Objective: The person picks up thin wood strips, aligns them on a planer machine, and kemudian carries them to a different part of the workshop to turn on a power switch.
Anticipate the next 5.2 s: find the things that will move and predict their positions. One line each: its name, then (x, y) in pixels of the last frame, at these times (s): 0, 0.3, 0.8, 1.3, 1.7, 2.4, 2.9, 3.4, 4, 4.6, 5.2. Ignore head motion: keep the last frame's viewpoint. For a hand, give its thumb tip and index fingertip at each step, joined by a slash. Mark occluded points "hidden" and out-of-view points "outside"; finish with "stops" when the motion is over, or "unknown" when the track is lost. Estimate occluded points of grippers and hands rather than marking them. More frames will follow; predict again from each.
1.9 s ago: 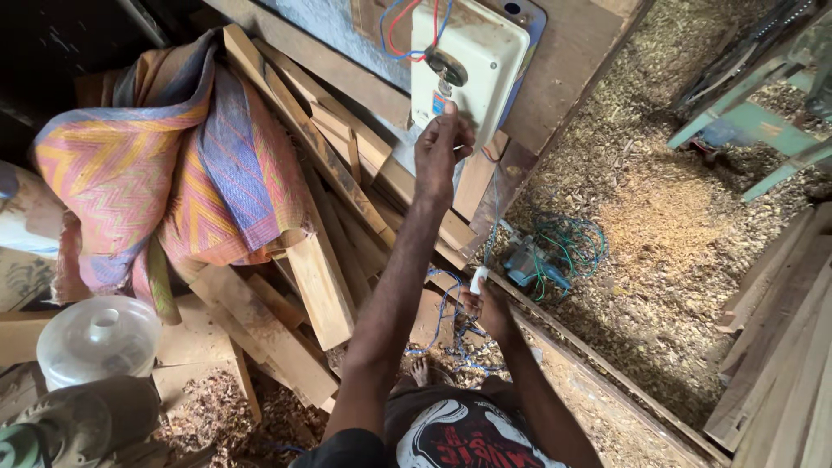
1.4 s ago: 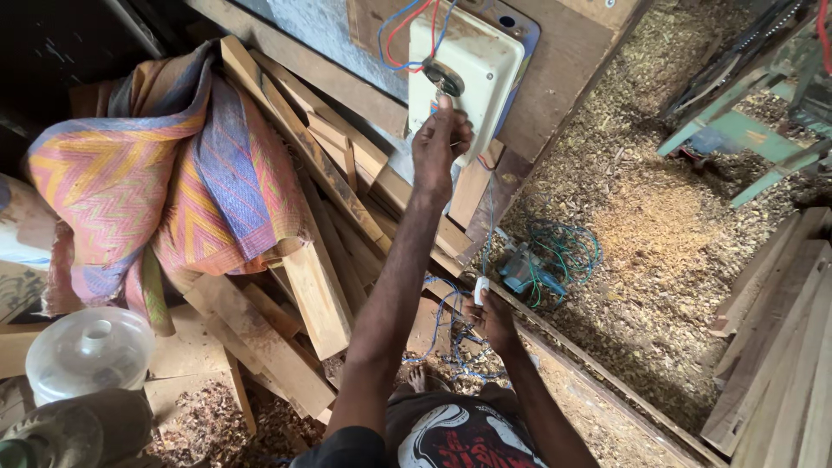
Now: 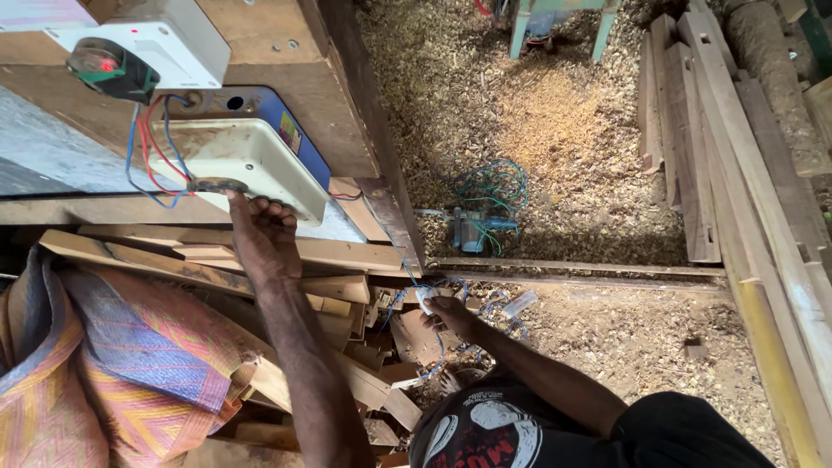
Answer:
white corded switch: (425, 300) (423, 302) (424, 304) (425, 302) (417, 261) (417, 261) (417, 261) (417, 261) hidden hidden hidden
left hand: (226, 196)/(259, 208) (227, 196)/(261, 209) (222, 206)/(267, 205) (312, 290)/(333, 300) (382, 392)/(396, 411) (444, 369)/(453, 386) (520, 341)/(521, 356) (555, 321)/(550, 334) (596, 192)/(590, 202) (614, 88)/(608, 94) outside/(637, 12)
right hand: (428, 300)/(425, 312) (427, 301)/(423, 315) (428, 301)/(423, 313) (429, 301)/(423, 305) (438, 303)/(439, 314) (621, 354)/(618, 363) (721, 370)/(709, 377) (730, 367)/(717, 374) (753, 244)/(739, 251) (767, 130)/(759, 134) (801, 77)/(789, 86)

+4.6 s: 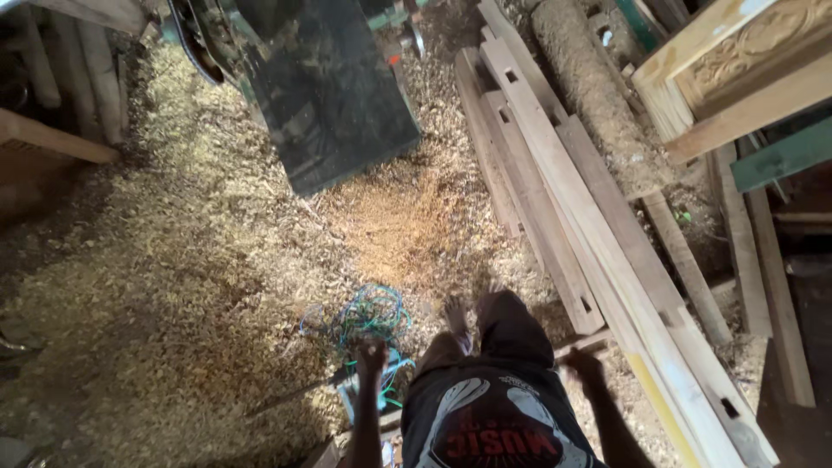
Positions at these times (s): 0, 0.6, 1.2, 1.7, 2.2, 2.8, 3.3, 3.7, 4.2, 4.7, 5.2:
left hand: (386, 323)/(383, 326) (373, 193)/(376, 202) (345, 109)/(343, 118) (367, 104)/(354, 115) (372, 102)/(361, 117) (372, 101)/(361, 116) (369, 104)/(356, 117) stops
right hand: (559, 340)/(553, 338) (574, 238)/(567, 245) (531, 175)/(530, 183) outside/(460, 2) outside (429, 15)/outside outside (502, 75)/(509, 82) (499, 143)/(500, 156) (490, 134)/(493, 145) (484, 136)/(488, 148)

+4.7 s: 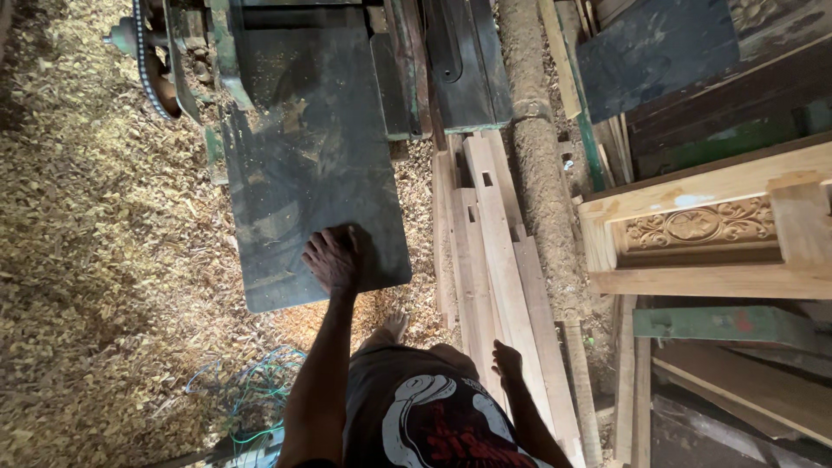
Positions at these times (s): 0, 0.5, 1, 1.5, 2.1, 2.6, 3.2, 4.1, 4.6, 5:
right hand: (488, 327)/(487, 337) (484, 333)/(483, 346) (487, 340)/(486, 351) (484, 335)/(483, 347) (482, 332)/(481, 343) (480, 330)/(479, 341) (479, 318)/(478, 327) (474, 300)/(473, 307) (474, 312)/(473, 318) (476, 318)/(475, 327)

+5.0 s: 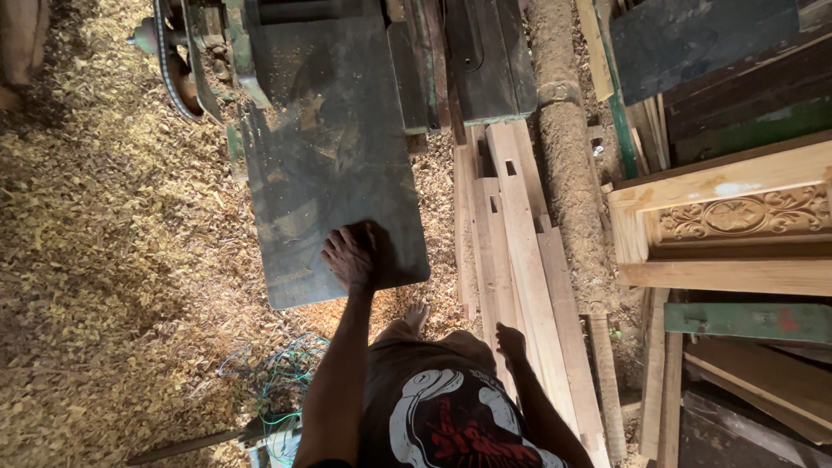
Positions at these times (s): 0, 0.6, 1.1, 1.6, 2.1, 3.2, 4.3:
right hand: (493, 313)/(493, 322) (492, 318)/(491, 328) (490, 318)/(490, 327) (490, 314)/(489, 323) (490, 314)/(490, 323) (490, 314)/(490, 325) (488, 77)/(517, 72)

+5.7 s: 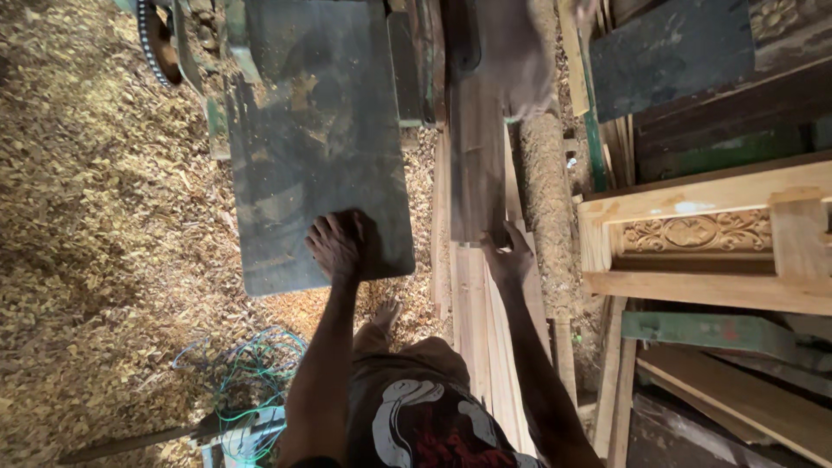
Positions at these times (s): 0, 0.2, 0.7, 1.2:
dark brown wooden plank: (477, 149) (498, 169) (490, 172) (465, 299)
left hand: (358, 215)/(334, 220) (354, 214)/(330, 218) (403, 233)/(385, 217) (453, 293)/(460, 283)
right hand: (482, 236)/(506, 221) (510, 242)/(508, 231) (511, 245)/(498, 239) (492, 371)/(466, 371)

